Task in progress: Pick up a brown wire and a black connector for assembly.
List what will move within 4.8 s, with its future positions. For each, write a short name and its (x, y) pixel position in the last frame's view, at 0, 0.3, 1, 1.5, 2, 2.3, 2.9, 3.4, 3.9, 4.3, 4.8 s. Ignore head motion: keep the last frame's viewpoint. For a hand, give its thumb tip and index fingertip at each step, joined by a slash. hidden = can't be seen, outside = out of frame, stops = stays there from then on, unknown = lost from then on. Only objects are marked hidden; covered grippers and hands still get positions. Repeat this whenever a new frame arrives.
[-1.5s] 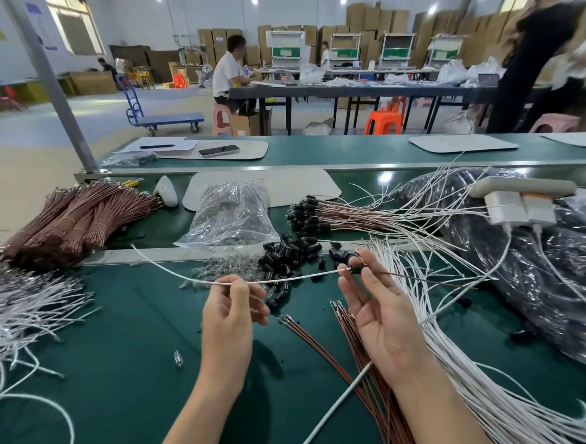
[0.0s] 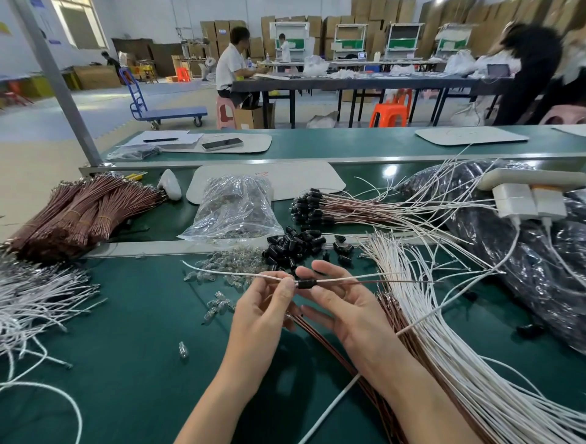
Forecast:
white wire: (282, 278) (281, 278) (286, 264) (304, 253) (347, 252) (352, 248) (352, 275) (397, 308) (402, 274) stops
brown wire: (366, 281) (359, 284) (330, 272) (313, 264) (306, 269) (302, 265) (297, 266) (379, 306) (379, 267) (377, 270) (374, 269)
black connector: (305, 284) (302, 282) (273, 267) (245, 261) (236, 262) (234, 261) (232, 265) (295, 279) (316, 284) (314, 287) (318, 283)
left hand: (289, 281)/(298, 283) (293, 281)/(297, 279) (263, 270)/(266, 264) (236, 262)/(239, 260) (226, 259)/(230, 261) (223, 259)/(227, 261) (224, 260)/(230, 267) (287, 276)/(292, 279) (309, 290)/(311, 293) (301, 289)/(309, 294) (301, 289)/(307, 293)
right hand: (315, 289)/(308, 264) (310, 285)/(306, 279) (341, 265)/(334, 261) (391, 249)/(383, 250) (427, 244)/(418, 246) (428, 242)/(417, 243) (338, 269)/(328, 258) (313, 281)/(303, 271) (331, 272)/(314, 273) (313, 285)/(309, 275) (320, 280)/(315, 267)

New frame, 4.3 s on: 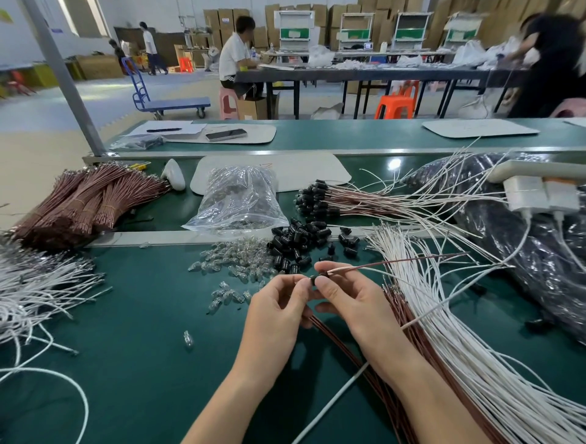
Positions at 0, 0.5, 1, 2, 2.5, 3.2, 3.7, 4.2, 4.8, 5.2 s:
white wire: (407, 268) (408, 265) (408, 266) (404, 256) (404, 254) (386, 260) (413, 253) (413, 259) (347, 240) (367, 242)
brown wire: (385, 262) (381, 261) (387, 260) (376, 261) (373, 261) (359, 255) (363, 272) (364, 278) (324, 253) (366, 271)
black connector: (320, 277) (324, 274) (338, 271) (330, 274) (327, 278) (316, 268) (315, 287) (314, 294) (297, 263) (331, 279)
left hand: (306, 279)/(314, 285) (307, 280)/(313, 284) (307, 281)/(314, 279) (299, 281)/(310, 294) (301, 283)/(309, 296) (292, 275)/(298, 287) (290, 291)/(291, 305) (289, 294)/(291, 308) (275, 272)/(279, 283) (304, 287)/(308, 297)
right hand: (318, 276)/(314, 266) (326, 271)/(321, 258) (323, 277)/(327, 261) (315, 282)/(319, 263) (311, 286)/(313, 266) (345, 259)/(336, 249) (442, 239)/(433, 228) (437, 242)/(427, 226) (343, 271)/(334, 261) (316, 282)/(322, 270)

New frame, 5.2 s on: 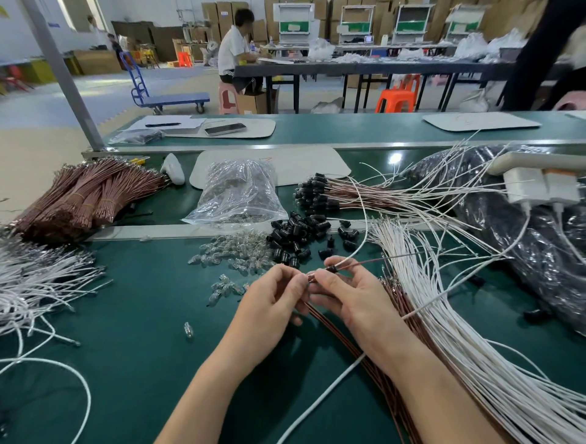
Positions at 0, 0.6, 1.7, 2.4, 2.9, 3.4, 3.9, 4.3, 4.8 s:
white wire: (366, 233) (370, 232) (369, 232) (370, 233) (378, 228) (379, 219) (375, 226) stops
brown wire: (364, 262) (368, 258) (369, 258) (365, 257) (373, 258) (378, 253) (374, 256) stops
black connector: (330, 270) (336, 268) (337, 267) (335, 266) (343, 263) (350, 256) (345, 261) stops
small clear bulb: (189, 330) (189, 330) (189, 330) (189, 330) (193, 325) (302, 258) (310, 270) (312, 271) (314, 272)
left hand: (303, 279)/(307, 288) (298, 272)/(311, 285) (315, 280)/(316, 283) (305, 277)/(307, 284) (196, 325)/(190, 332) (303, 265)/(302, 257) (314, 275)/(313, 265) (313, 277)/(315, 266) (314, 280)/(315, 271)
right hand: (315, 273)/(321, 262) (321, 275)/(324, 257) (319, 274)/(324, 258) (316, 276)/(319, 253) (326, 272)/(327, 249) (331, 262)/(333, 243) (325, 268)/(329, 249) stops

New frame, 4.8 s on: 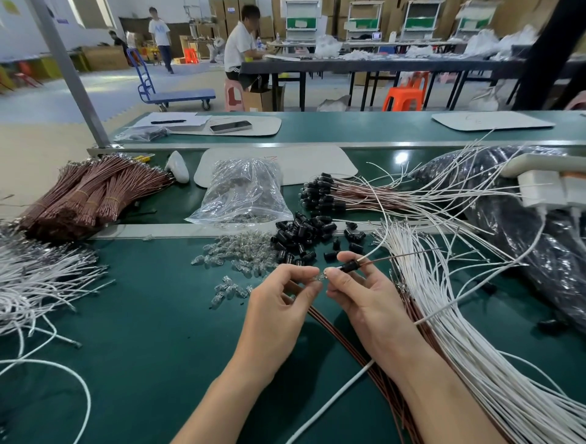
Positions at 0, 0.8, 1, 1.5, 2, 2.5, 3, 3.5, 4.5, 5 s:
brown wire: (380, 259) (380, 266) (380, 265) (375, 267) (378, 265) (376, 259) (372, 257) (370, 252) (366, 259) (368, 264)
black connector: (349, 266) (345, 273) (344, 272) (341, 271) (343, 273) (336, 268) (335, 271) (329, 267) (320, 274) (315, 279)
small clear bulb: (320, 277) (319, 281) (319, 280) (313, 282) (319, 284) (312, 276) (315, 276) (310, 272) (308, 281) (304, 284)
left hand: (319, 285)/(320, 276) (320, 289)/(321, 279) (321, 289)/(322, 277) (319, 287)/(319, 280) (323, 289)/(322, 280) (316, 282)/(313, 276) (318, 283)/(316, 276) (314, 277)/(313, 273) (314, 285)/(312, 276) (316, 289)/(306, 286)
right hand: (331, 275)/(333, 256) (327, 279)/(331, 266) (327, 280)/(330, 266) (325, 275)/(324, 263) (323, 276)/(326, 263) (352, 251)/(332, 254) (340, 258)/(324, 260) (337, 260)/(318, 260) (327, 270)/(312, 260) (322, 276)/(308, 267)

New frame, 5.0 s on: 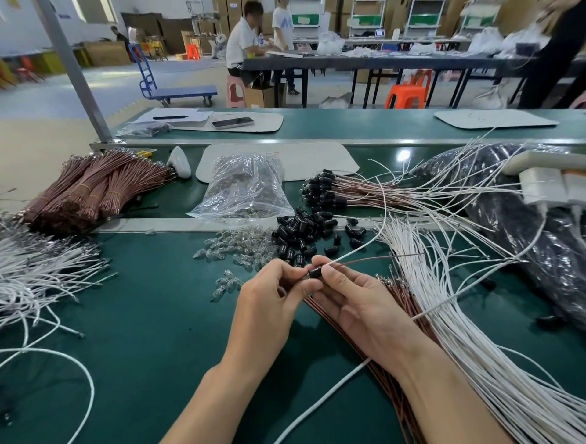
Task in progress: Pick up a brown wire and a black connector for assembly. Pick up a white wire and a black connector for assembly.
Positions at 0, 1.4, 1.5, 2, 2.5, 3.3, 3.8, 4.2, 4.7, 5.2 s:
white wire: (381, 231) (396, 238) (395, 238) (395, 236) (394, 239) (395, 247) (391, 249) (344, 246) (387, 156) (420, 145)
brown wire: (368, 258) (370, 266) (371, 266) (366, 266) (371, 268) (374, 272) (356, 266) (277, 240) (328, 161) (382, 143)
black connector: (316, 273) (295, 274) (294, 276) (289, 275) (300, 265) (291, 270) (274, 265) (191, 242) (243, 180) (323, 139)
left hand: (317, 283)/(307, 280) (307, 270)/(296, 287) (311, 269)/(292, 294) (302, 270)/(291, 290) (312, 268)/(309, 266) (304, 265)/(295, 292) (285, 253)/(289, 280) (177, 237)/(196, 254) (235, 187)/(242, 177) (325, 137)/(322, 133)
right hand: (323, 270)/(309, 261) (322, 268)/(316, 267) (320, 269)/(315, 268) (318, 269)/(312, 270) (312, 260)/(299, 268) (309, 265)/(297, 274) (311, 260)/(302, 267) (347, 246)/(334, 240) (426, 148)/(413, 142) (453, 122)/(449, 132)

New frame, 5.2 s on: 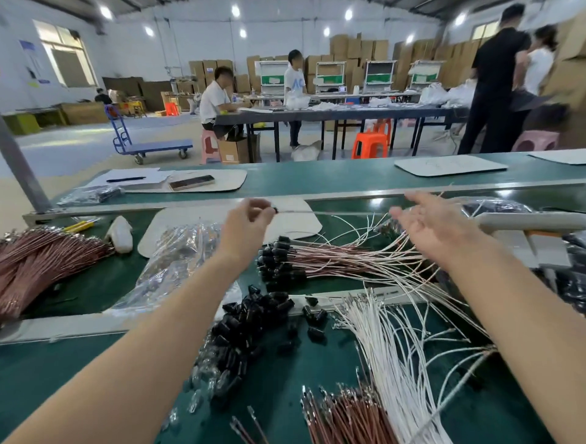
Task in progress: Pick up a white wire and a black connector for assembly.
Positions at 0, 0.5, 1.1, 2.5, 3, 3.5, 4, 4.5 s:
white wire: (375, 213) (389, 260) hidden hidden hidden hidden hidden hidden
brown wire: (334, 212) (338, 257) hidden hidden hidden hidden hidden hidden
black connector: (271, 211) (284, 258) hidden hidden hidden hidden hidden hidden
brown wire: hidden hidden outside (229, 374) (221, 376) (229, 387) (234, 388) (256, 393)
black connector: hidden (304, 327) (304, 327) (328, 336) (320, 343) (325, 336) (323, 334) (308, 344)
left hand: (271, 209)/(270, 204) (276, 279)/(282, 268) outside/(291, 435) (152, 396)/(161, 393) (153, 399)/(169, 400) (150, 403)/(166, 411) (155, 403)/(170, 415) (179, 411)/(191, 417)
right hand: (405, 191)/(404, 197) (374, 254)/(369, 241) (287, 357)/(283, 325) (315, 372)/(310, 354) (297, 402)/(300, 367) (309, 403)/(313, 338) (308, 393)/(317, 331) (288, 408)/(297, 341)

